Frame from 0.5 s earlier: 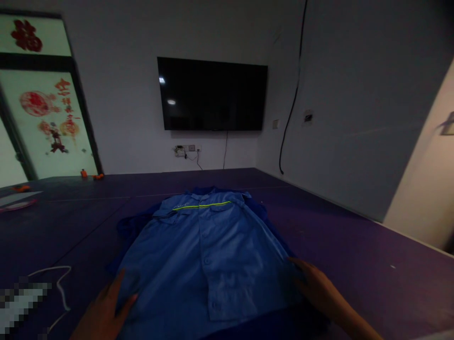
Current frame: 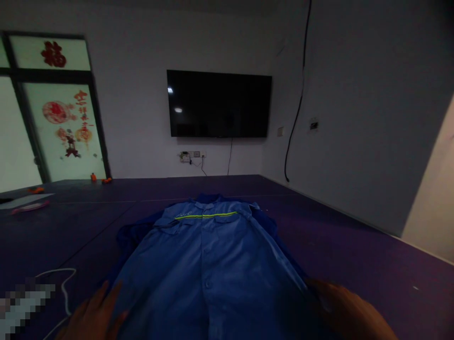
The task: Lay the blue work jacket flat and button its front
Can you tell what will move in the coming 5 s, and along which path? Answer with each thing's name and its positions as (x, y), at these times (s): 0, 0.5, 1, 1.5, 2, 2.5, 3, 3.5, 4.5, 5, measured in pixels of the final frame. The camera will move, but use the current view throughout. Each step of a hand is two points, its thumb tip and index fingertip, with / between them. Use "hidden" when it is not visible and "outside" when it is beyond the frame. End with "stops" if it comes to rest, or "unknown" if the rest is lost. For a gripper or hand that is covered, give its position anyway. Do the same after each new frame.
blue work jacket: (207, 266) (206, 259) (207, 252) stops
left hand: (122, 308)/(127, 284) (203, 223)/(205, 220) (203, 217)/(205, 213) stops
right hand: (316, 299)/(303, 283) (214, 222)/(208, 218) (209, 218)/(206, 217) stops

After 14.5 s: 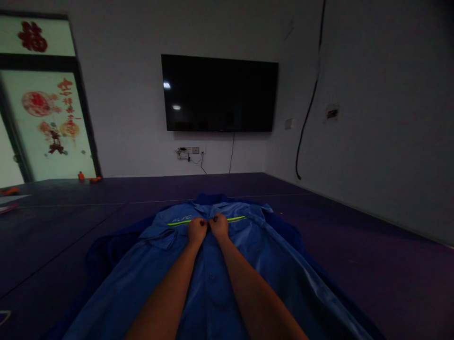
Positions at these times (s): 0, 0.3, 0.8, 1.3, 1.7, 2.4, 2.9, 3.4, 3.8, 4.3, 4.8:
blue work jacket: (209, 271) (209, 271) (209, 271) (209, 270) (209, 269) (209, 271) (209, 271) (211, 275) stops
left hand: (205, 223)/(208, 225) (205, 223)/(208, 224) (205, 222)/(207, 223) (205, 223)/(208, 224) (205, 223)/(208, 224) (206, 223)/(208, 225) (207, 223)/(209, 226) (203, 220)/(205, 228) (204, 232)/(205, 240) (204, 240)/(203, 237) (202, 239)/(203, 233)
right hand: (212, 220)/(212, 223) (213, 221)/(211, 222) (211, 219)/(211, 218) (212, 219)/(211, 220) (212, 219)/(211, 220) (212, 219)/(212, 216) (212, 218)/(212, 215) (213, 221)/(209, 213) (214, 241)/(205, 235) (212, 242)/(205, 239) (209, 241)/(205, 243)

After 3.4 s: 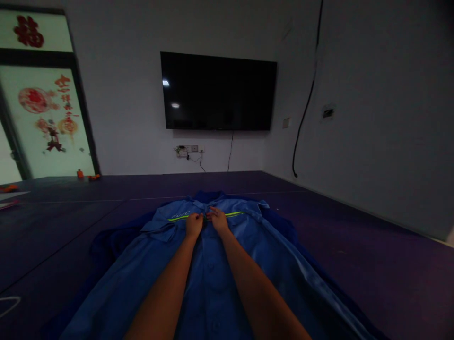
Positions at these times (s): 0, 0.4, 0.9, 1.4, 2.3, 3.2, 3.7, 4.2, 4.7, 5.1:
left hand: (202, 216)/(204, 224) (203, 227)/(204, 235) (203, 234)/(202, 232) (201, 233)/(202, 228) (205, 232)/(202, 242) unknown
right hand: (212, 217)/(208, 209) (213, 236)/(204, 230) (211, 236)/(204, 234) (207, 235)/(204, 237) (209, 234)/(205, 234) (208, 233)/(208, 237) stops

